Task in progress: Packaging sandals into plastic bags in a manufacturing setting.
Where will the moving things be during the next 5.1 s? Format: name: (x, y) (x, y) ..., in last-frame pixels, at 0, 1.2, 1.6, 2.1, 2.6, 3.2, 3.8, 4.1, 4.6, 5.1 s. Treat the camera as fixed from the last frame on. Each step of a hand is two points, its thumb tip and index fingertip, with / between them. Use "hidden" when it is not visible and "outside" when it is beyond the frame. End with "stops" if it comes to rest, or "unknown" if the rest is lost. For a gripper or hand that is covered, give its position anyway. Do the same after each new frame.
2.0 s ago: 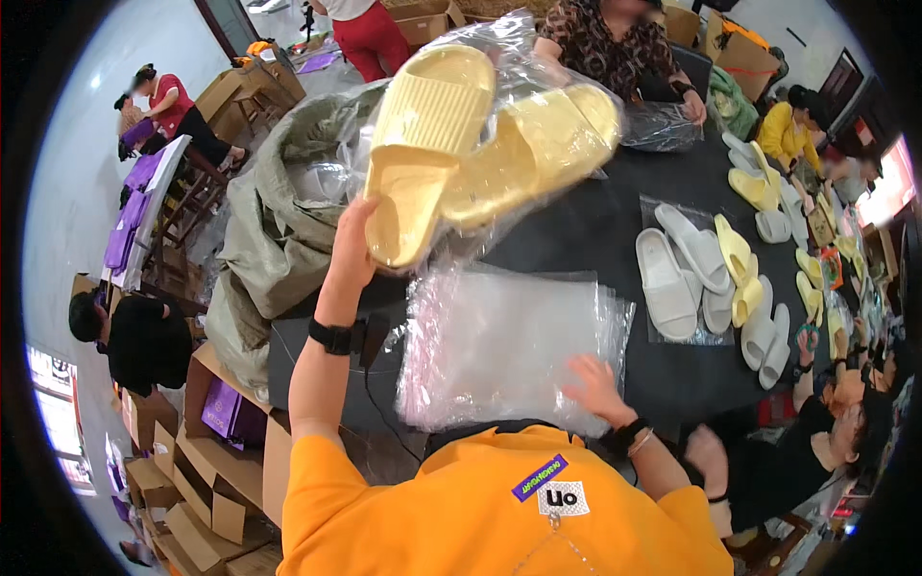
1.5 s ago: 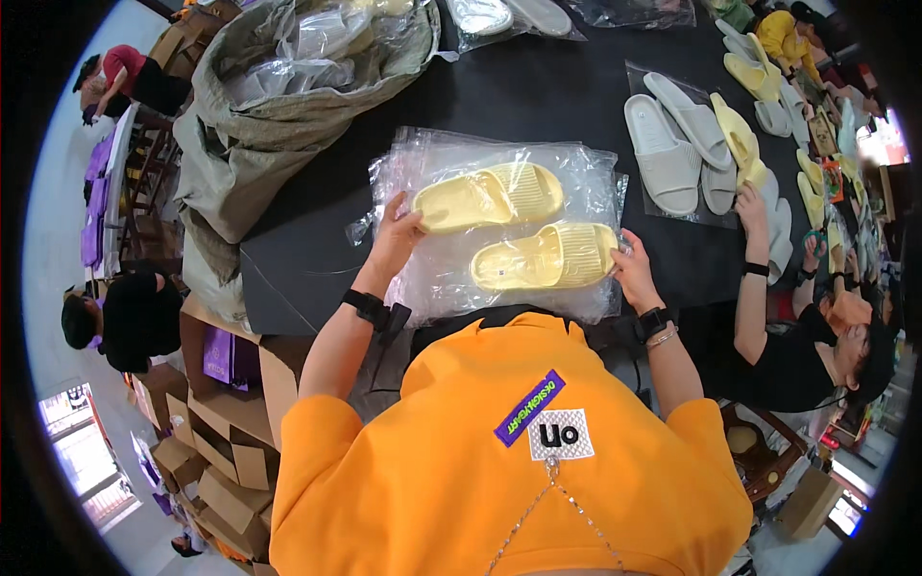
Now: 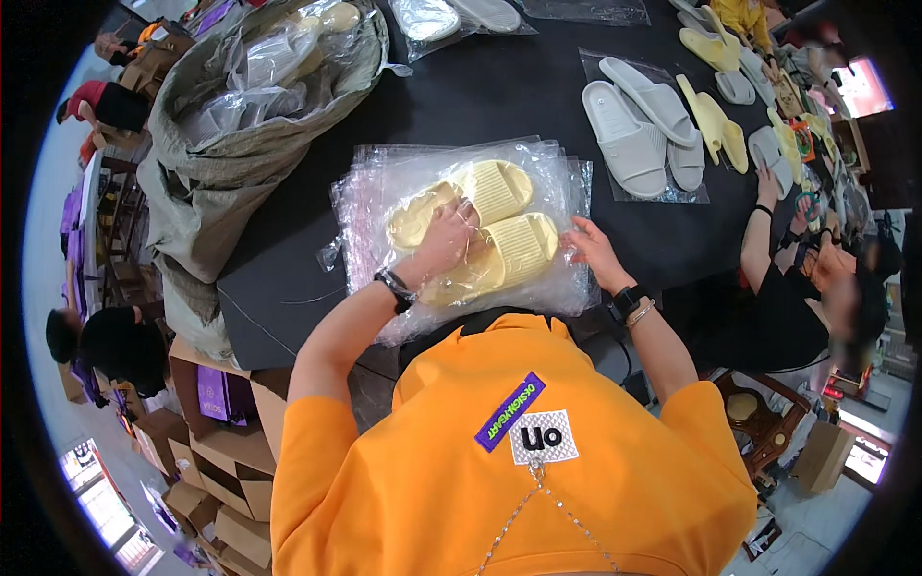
pair of yellow sandals: (473, 233) (415, 236) (418, 236) (416, 235) (376, 253) (472, 191) (443, 147) (487, 248) (347, 246) (445, 192)
left hand: (471, 237)/(474, 210) (412, 242)/(427, 222) (416, 244)/(429, 220) (412, 246)/(422, 222) (366, 264)/(373, 242) (454, 212)/(447, 184) (453, 153)/(451, 140) (493, 254)/(499, 239) (340, 255)/(333, 247) (444, 200)/(445, 187)
right hand: (572, 232)/(571, 220) (575, 177)/(577, 165) (587, 146)/(592, 131) unknown

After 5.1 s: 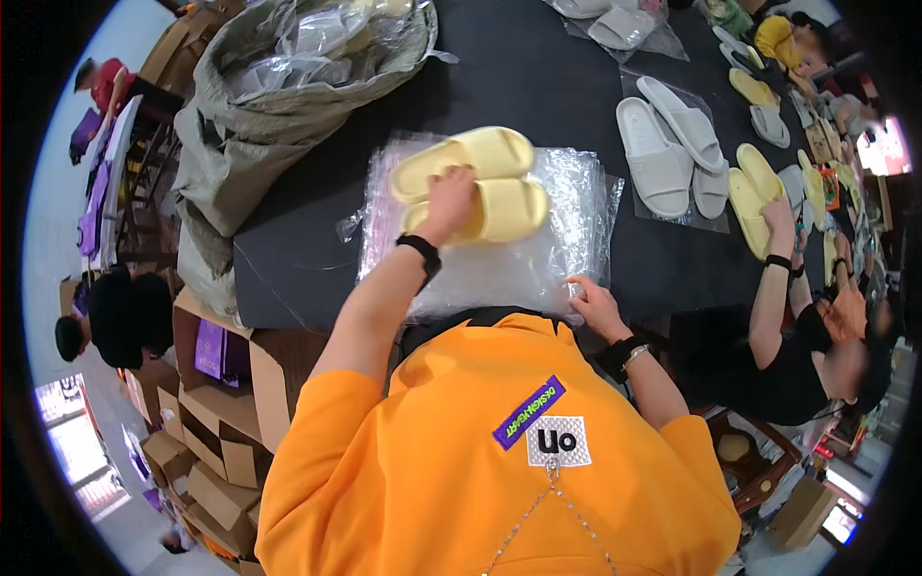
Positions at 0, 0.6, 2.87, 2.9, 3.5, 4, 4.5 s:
pair of yellow sandals: (471, 187) (485, 235) (749, 174) stops
left hand: (469, 190)/(471, 178) (483, 236)/(484, 225) (477, 257)/(481, 248) stops
right hand: (574, 301)/(571, 282) (558, 305)/(570, 266) (742, 234)/(743, 224) (741, 236)/(742, 226) (740, 235)/(742, 224) (734, 244)/(737, 233) (739, 261)/(744, 251)

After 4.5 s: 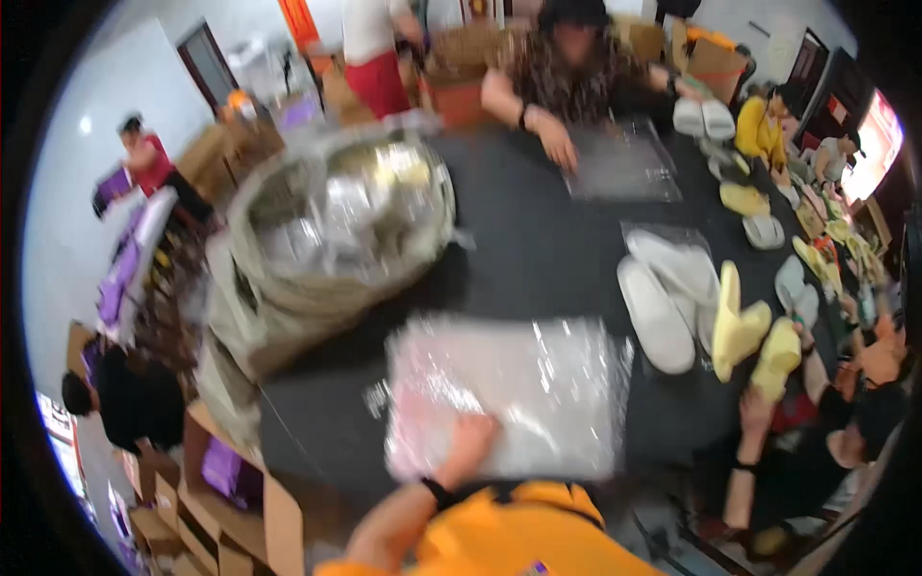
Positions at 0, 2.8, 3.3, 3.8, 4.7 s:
right hand: (744, 381)/(748, 370) (740, 347)/(739, 344) (753, 311)/(753, 302) (781, 284)/(777, 272) (575, 440)/(575, 419)

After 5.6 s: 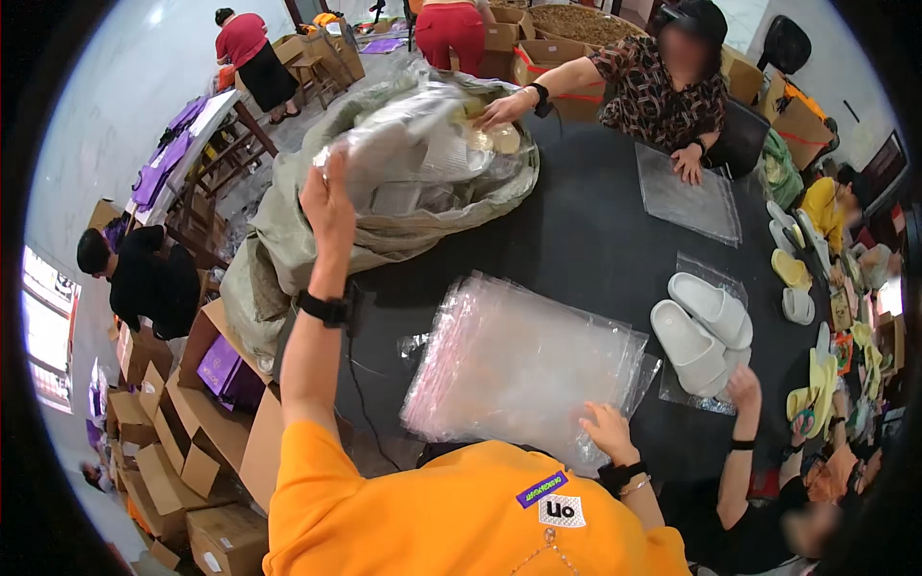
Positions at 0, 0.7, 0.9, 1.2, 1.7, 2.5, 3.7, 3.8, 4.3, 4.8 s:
pair of light grey sandals: (403, 137) (552, 344) (551, 344) (554, 345) (560, 380) (549, 390) (476, 366) (476, 367) (479, 365) (392, 332)
clear plastic bag: (403, 137) (551, 346) (547, 346) (550, 349) (545, 387) (541, 388) stops
left hand: (337, 157)/(344, 149) (523, 400)/(544, 390) (474, 331)/(469, 316) (483, 342)/(479, 341) (491, 388)/(506, 388) (537, 396)/(554, 384) (464, 370)/(478, 358) (464, 373)/(477, 359) (467, 372)/(478, 359) (377, 329)/(381, 314)
right hand: (583, 424)/(588, 407) (592, 399)/(598, 382) (593, 399)/(603, 380) (595, 395)/(602, 375) (621, 421)/(624, 400) (618, 414)/(608, 409) (617, 335)/(620, 334) (621, 331)/(621, 334) (618, 406)/(624, 385) (608, 433)/(612, 415)

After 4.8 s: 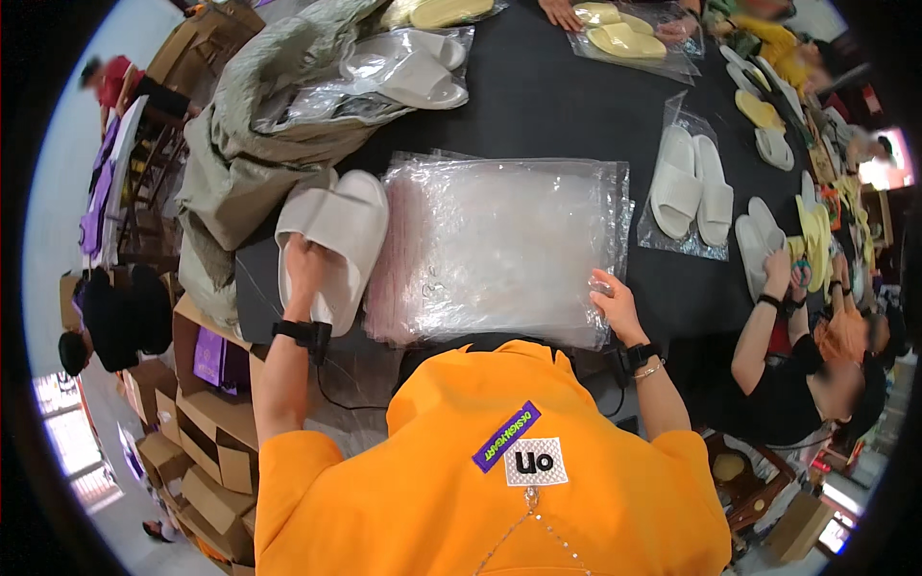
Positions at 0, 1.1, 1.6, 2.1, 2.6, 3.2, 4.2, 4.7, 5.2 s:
pair of light grey sandals: (331, 245) (419, 204) (498, 268) (527, 257) (576, 247) (720, 181) (755, 228) stops
left hand: (314, 246)/(314, 230) (405, 210)/(406, 199) (497, 276)/(504, 267) (506, 277)/(518, 270) (499, 259)/(495, 223) (477, 273)/(478, 244) (480, 260)/(480, 225) (419, 141)/(425, 128) (347, 177)/(352, 172)
right hand: (593, 294)/(593, 273) (585, 295)/(585, 278) (598, 302)/(606, 269) (569, 295)/(575, 254) (609, 269)/(597, 266) (744, 217)/(733, 218) (563, 308)/(561, 302) (556, 261)/(565, 208) (554, 270)/(551, 218)

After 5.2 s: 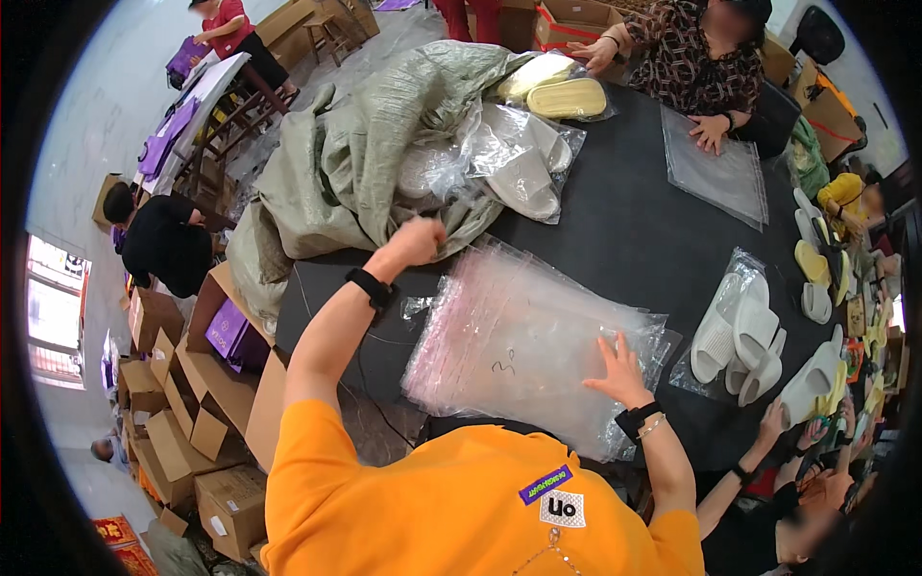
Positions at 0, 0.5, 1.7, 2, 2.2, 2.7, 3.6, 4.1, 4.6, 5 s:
pair of light grey sandals: (429, 170) (436, 164) (545, 357) (546, 360) (553, 350) (554, 358) (537, 349) (518, 344) (376, 313) (566, 339)
clear plastic bag: (429, 170) (436, 164) (548, 352) (544, 358) (542, 353) (548, 367) (550, 366) (549, 363) (549, 363) (556, 385)
large green woven sack: (367, 166) (384, 153) stops
left hand: (433, 241)/(439, 238) (430, 197)/(416, 158) (468, 298)/(476, 286) (457, 321)/(459, 318) (435, 331)/(435, 331) (480, 387)/(510, 364) (529, 361)/(545, 342) (508, 357)/(524, 337) (361, 320)/(361, 303) (537, 340)/(548, 320)
right hand: (589, 386)/(602, 338) (591, 385)/(604, 340) (647, 341)/(627, 335) (640, 347)/(629, 346) (646, 345)/(637, 346) (624, 400)/(623, 397) (616, 392)/(612, 394) (604, 413)/(599, 404) (610, 413)/(610, 399) (597, 421)/(600, 399)

